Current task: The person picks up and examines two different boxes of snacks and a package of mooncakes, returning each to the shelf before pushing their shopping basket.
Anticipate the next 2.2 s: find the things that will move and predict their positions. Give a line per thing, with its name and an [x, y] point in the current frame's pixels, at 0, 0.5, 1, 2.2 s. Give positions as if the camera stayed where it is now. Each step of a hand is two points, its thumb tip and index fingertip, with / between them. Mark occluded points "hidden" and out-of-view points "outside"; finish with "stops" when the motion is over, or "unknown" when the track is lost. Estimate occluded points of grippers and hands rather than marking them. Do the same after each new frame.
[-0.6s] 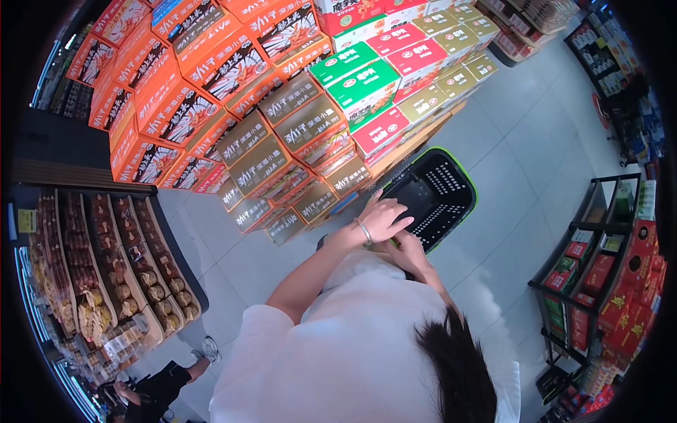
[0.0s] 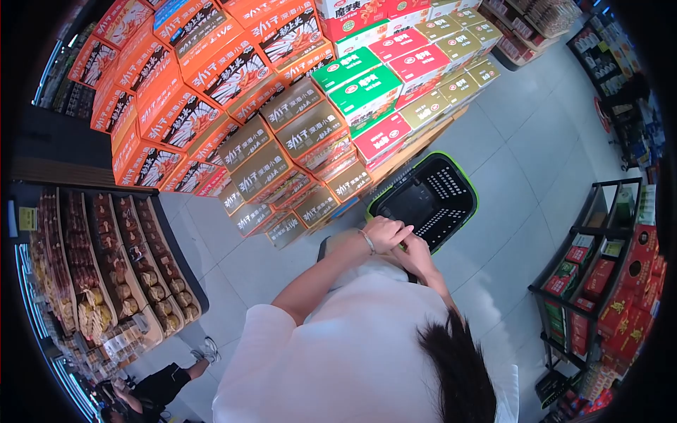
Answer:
left hand: [410, 230]/[398, 234] [389, 211]/[387, 200] [347, 200]/[345, 181] [373, 165]/[373, 142]

